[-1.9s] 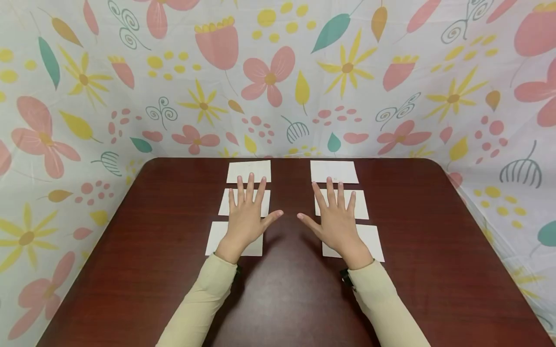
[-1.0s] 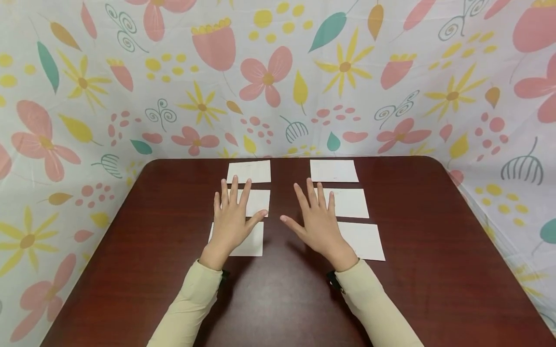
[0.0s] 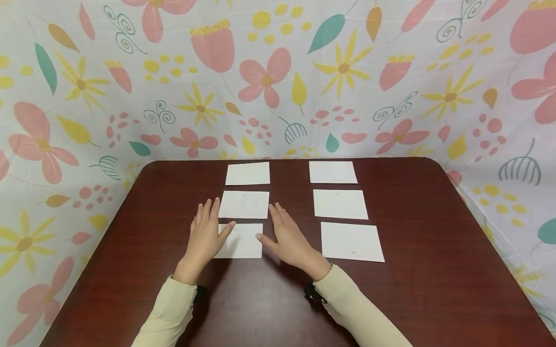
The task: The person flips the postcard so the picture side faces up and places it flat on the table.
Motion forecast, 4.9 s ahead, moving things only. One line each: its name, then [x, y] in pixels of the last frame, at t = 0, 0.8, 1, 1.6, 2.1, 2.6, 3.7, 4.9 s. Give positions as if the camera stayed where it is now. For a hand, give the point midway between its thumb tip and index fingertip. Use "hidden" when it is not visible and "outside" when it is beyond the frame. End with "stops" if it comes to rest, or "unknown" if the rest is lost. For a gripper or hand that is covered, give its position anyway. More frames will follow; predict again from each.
pale pink postcard with red text: [236, 241] [236, 241] [238, 241] [240, 239] [239, 234] [239, 231] [239, 225] [238, 236]
left hand: [235, 211] [227, 230] [230, 231] [227, 229] [222, 227] [223, 225] [215, 213] [226, 229]
right hand: [273, 220] [266, 236] [264, 238] [268, 234] [273, 227] [277, 223] [278, 220] [273, 235]

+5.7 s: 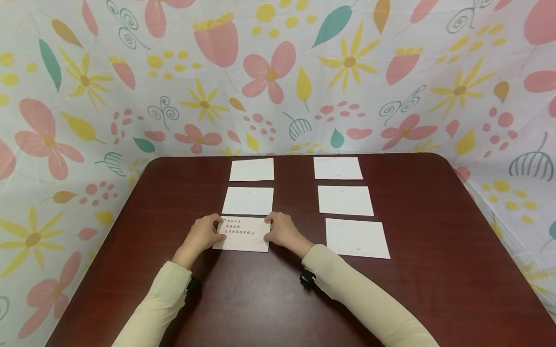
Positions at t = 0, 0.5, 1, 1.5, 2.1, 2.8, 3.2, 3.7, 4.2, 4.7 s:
left hand: [232, 229] [232, 230] [230, 216] [230, 196] [234, 196] [235, 196] [233, 195] [232, 193] [228, 190] [234, 190]
right hand: [275, 230] [275, 229] [277, 210] [279, 199] [278, 198] [280, 196] [280, 193] [282, 191] [284, 186] [283, 186]

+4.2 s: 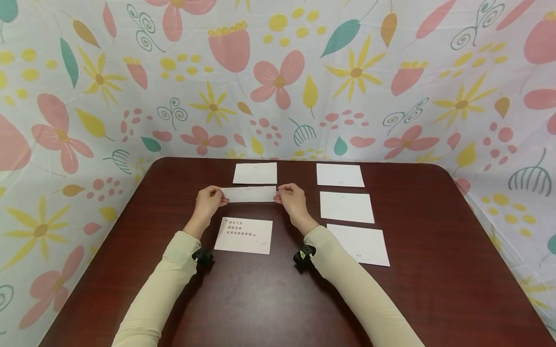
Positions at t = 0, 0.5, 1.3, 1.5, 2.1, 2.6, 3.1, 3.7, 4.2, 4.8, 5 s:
left hand: [232, 191] [238, 192] [242, 193] [243, 194] [243, 196] [244, 196] [244, 196] [244, 196] [240, 189] [239, 171] [241, 170]
right hand: [288, 189] [287, 190] [283, 193] [282, 195] [280, 197] [279, 197] [279, 197] [280, 198] [282, 193] [291, 174] [289, 171]

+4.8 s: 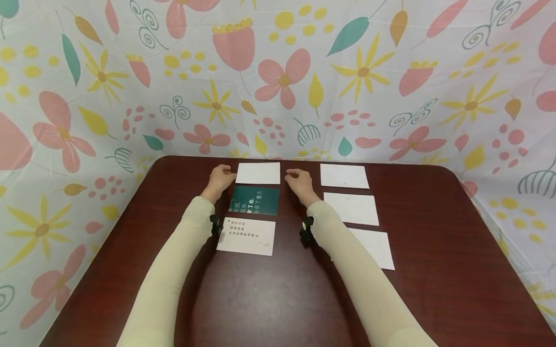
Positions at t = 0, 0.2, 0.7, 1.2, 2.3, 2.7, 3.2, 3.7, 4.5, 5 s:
left hand: [242, 171] [244, 169] [247, 171] [248, 170] [251, 166] [254, 167] [256, 173] stops

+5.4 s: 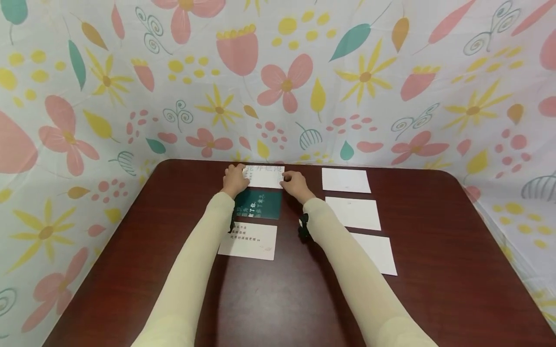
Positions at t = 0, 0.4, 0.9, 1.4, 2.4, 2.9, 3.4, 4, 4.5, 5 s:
teal postcard with small white text: [346, 180] [346, 180] [346, 180] [346, 180] [344, 180] [342, 177] [337, 176] [336, 173] [335, 179] [333, 181]
left hand: [256, 173] [264, 170] [295, 167] [322, 171] [332, 179] [328, 176] [323, 175] stops
right hand: [291, 178] [304, 173] [332, 168] [361, 171] [376, 180] [376, 178] [370, 173] [371, 170] [367, 170] [364, 176]

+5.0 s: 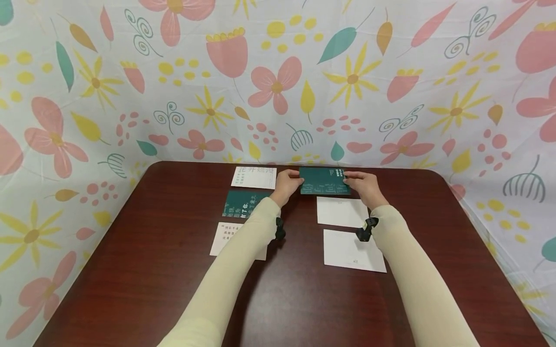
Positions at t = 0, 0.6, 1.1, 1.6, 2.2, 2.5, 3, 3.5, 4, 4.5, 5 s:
left hand: [311, 175] [313, 176] [315, 179] [316, 180] [316, 181] [314, 178] [314, 181] [318, 193] [327, 205] [326, 207] [322, 205]
right hand: [354, 176] [353, 178] [351, 178] [351, 180] [351, 182] [355, 178] [365, 180] [374, 192] [377, 208] [373, 208] [373, 206]

